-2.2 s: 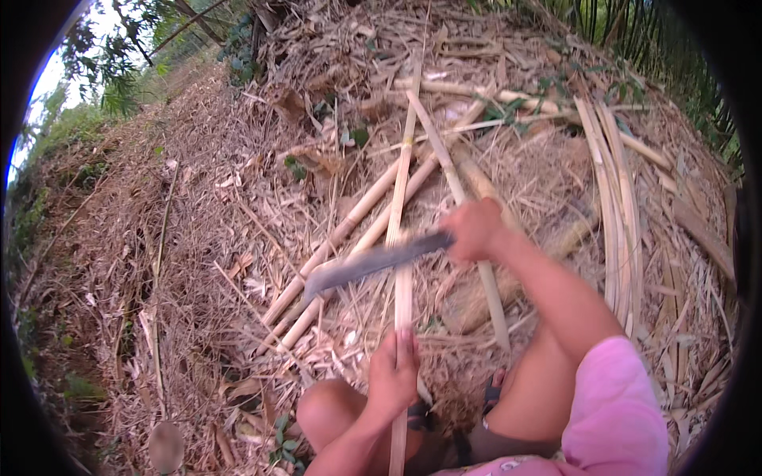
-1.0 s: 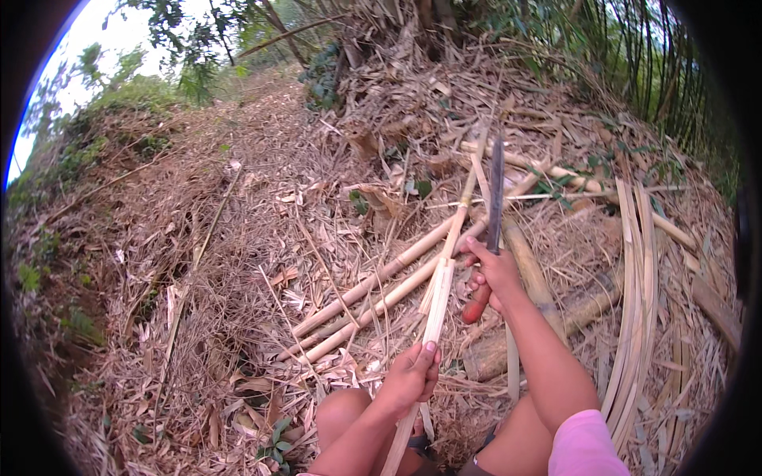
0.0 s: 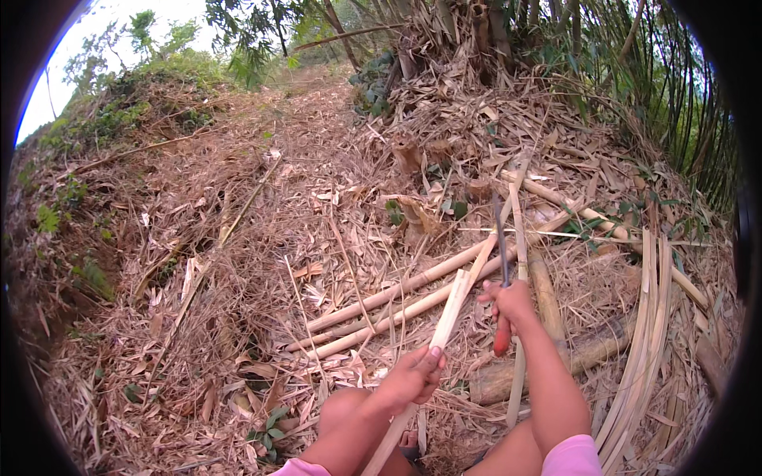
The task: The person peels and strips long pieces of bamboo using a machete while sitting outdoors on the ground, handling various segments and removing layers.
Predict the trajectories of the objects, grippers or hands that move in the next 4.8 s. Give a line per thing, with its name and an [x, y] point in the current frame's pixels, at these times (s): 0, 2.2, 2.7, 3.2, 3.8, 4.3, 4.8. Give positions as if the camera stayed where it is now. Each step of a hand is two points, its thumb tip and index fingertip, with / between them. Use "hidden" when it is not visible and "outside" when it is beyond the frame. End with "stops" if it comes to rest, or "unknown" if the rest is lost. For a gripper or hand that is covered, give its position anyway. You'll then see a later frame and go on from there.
machete with reddish handle: [504, 264] [425, 407] stops
thin pale bamboo strip: [427, 363] [280, 254] [547, 222] [661, 362] [648, 373] stops
left hand: [437, 348]/[442, 365] [159, 132]/[179, 137] [315, 299]/[322, 303] [378, 348]/[379, 352] [370, 348]/[370, 350] [364, 352]/[364, 354] [356, 359]/[358, 360]
right hand: [485, 284]/[488, 291] [419, 379]/[437, 367] [600, 341]/[612, 337] [605, 461]/[612, 462] [603, 448]/[616, 445] [601, 433]/[612, 432] [578, 411]/[573, 414]

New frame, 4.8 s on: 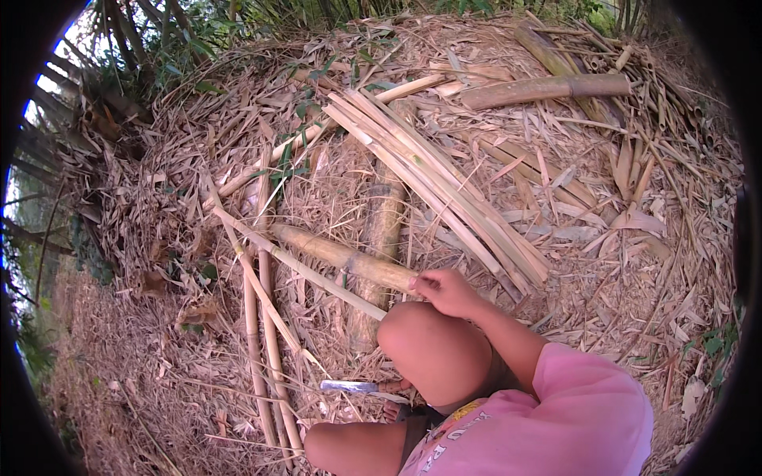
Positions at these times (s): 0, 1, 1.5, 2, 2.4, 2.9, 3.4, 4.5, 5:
thin curled bamboo shaving: hidden [400, 227] [365, 229] hidden hidden hidden hidden hidden hidden
left hand: [290, 437]/[295, 433] outside/[326, 473] outside/[331, 473] outside outside outside outside [332, 469]/[333, 469] [328, 474]/[329, 474]
right hand: [422, 278]/[425, 280] [402, 231]/[405, 232] [381, 242]/[380, 253] [332, 229]/[346, 203] [323, 248]/[326, 214] [315, 169]/[315, 160] [289, 332]/[290, 326] [298, 340]/[299, 336] [305, 338]/[302, 331]

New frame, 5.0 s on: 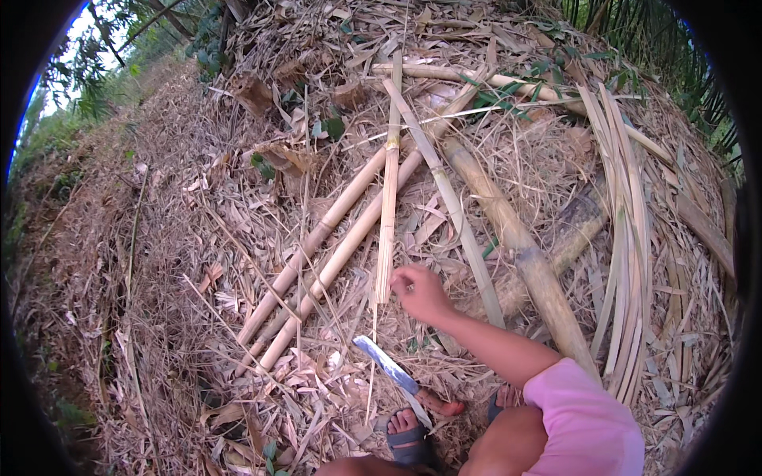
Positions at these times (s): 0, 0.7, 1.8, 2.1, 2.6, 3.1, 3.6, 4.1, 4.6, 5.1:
machete with reddish handle: [405, 380] [405, 380] [405, 380] [405, 380] [405, 380] [400, 374] [406, 361] [412, 354] [285, 310] [270, 249]
wide greenish bamboo slat: [450, 200] [450, 212] [202, 65] [73, 354] outside outside hidden [72, 401] [76, 372] [152, 312]
left hand: outside outside [255, 469]/[241, 457] unknown
right hand: [397, 283]/[398, 271] [458, 265]/[450, 264] [140, 92]/[156, 95] [82, 393]/[84, 379] outside [420, 399]/[420, 386] [434, 393]/[442, 379] [410, 371]/[433, 374] [295, 340]/[308, 323] [316, 281]/[319, 265]

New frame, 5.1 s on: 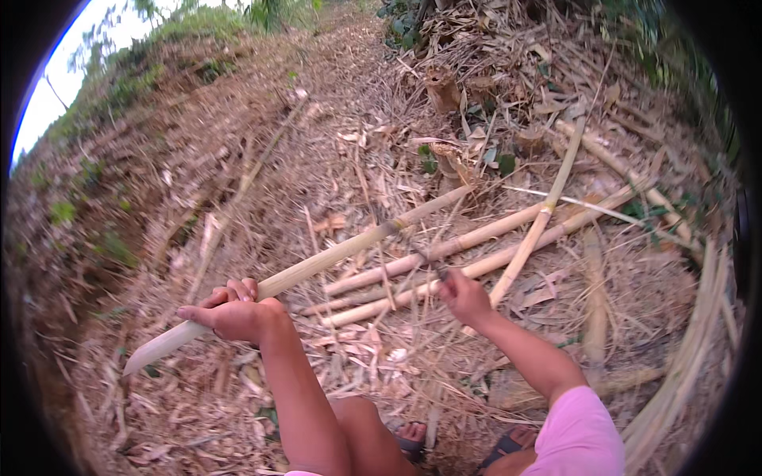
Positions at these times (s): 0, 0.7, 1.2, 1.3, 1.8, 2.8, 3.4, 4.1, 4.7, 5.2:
machete with reddish handle: [411, 246] [380, 286] [388, 296] [416, 286] [388, 301] [391, 275] [403, 277] [438, 272] [412, 275] [445, 243]
wide greenish bamboo slat: [316, 263] [341, 265] [354, 298] [355, 300] [353, 298] [333, 311] [295, 340] [332, 315] [345, 310] [354, 304]
left hand: [179, 315]/[219, 302] [190, 332]/[231, 321] [227, 379]/[263, 367] [230, 379]/[266, 369] [227, 370]/[262, 367] [226, 370]/[258, 366] [230, 374]/[244, 333] [229, 368]/[267, 364] [225, 369]/[275, 376] [224, 367]/[275, 377]
right hand: [433, 292]/[442, 281] [416, 313]/[430, 301] [435, 318]/[451, 309] [452, 306]/[467, 300] [442, 312]/[454, 301] [440, 301]/[456, 294] [450, 307]/[460, 295] [460, 290]/[478, 293] [458, 291]/[478, 292] [463, 275]/[482, 282]

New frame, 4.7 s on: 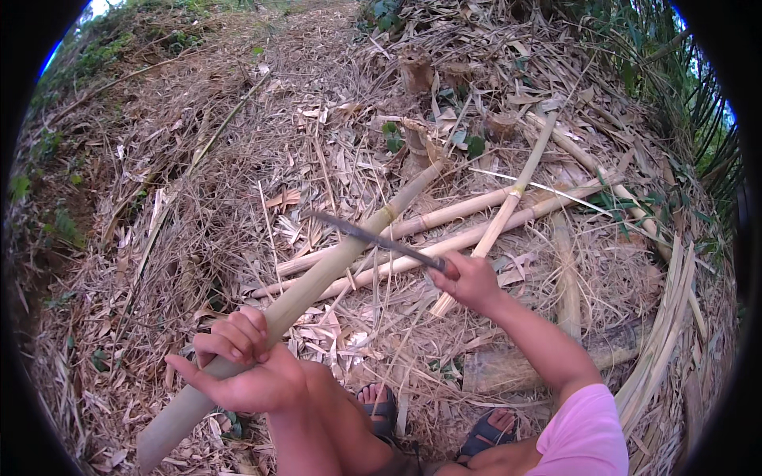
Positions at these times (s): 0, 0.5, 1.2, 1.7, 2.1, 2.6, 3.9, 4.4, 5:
machete with reddish handle: [387, 244] [423, 211] [383, 224] [407, 222] [414, 220] [413, 213] [409, 211] [445, 203] [435, 219]
wide greenish bamboo slat: [321, 276] [334, 268] [325, 267] [331, 270] [333, 269] [331, 267] [338, 263] [338, 262] [334, 257]
left hand: [169, 358]/[233, 365] [167, 356]/[233, 367] [168, 355]/[231, 372] [175, 355]/[239, 374] [176, 355]/[239, 373] [174, 350]/[234, 369] [175, 355]/[234, 367] [173, 359]/[233, 370] [173, 355]/[214, 354]
right hand: [435, 265]/[455, 267] [440, 248]/[458, 258] [426, 261]/[444, 267] [434, 258]/[449, 266] [440, 257]/[455, 263] [440, 252]/[455, 265] [440, 249]/[456, 259] [460, 239]/[471, 248] [447, 255]/[457, 261]

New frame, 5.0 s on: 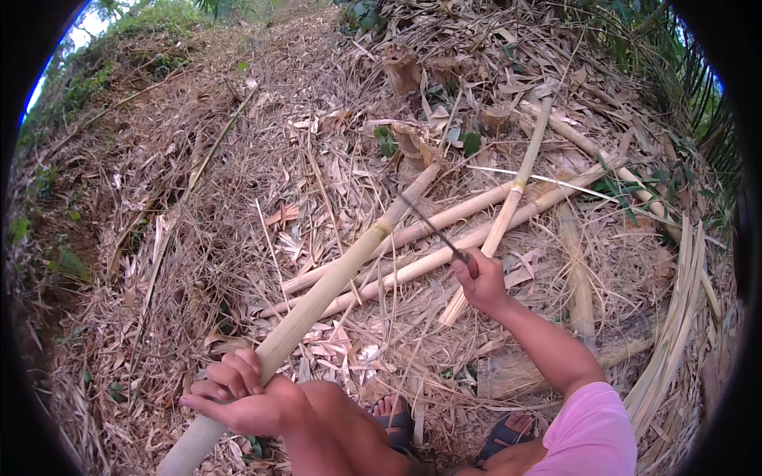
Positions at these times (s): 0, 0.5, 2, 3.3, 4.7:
machete with reddish handle: [433, 228] [409, 242] [413, 217] [412, 224] [406, 229]
wide greenish bamboo slat: [327, 288] [327, 294] [316, 299] stops
left hand: [181, 400]/[219, 396] [185, 392]/[226, 392] [192, 392]/[224, 393] [189, 386]/[224, 388] [189, 375]/[220, 382]
right hand: [449, 265]/[461, 270] [438, 277]/[450, 277] [440, 256]/[452, 260] [441, 272]/[452, 272] [432, 262]/[443, 264]

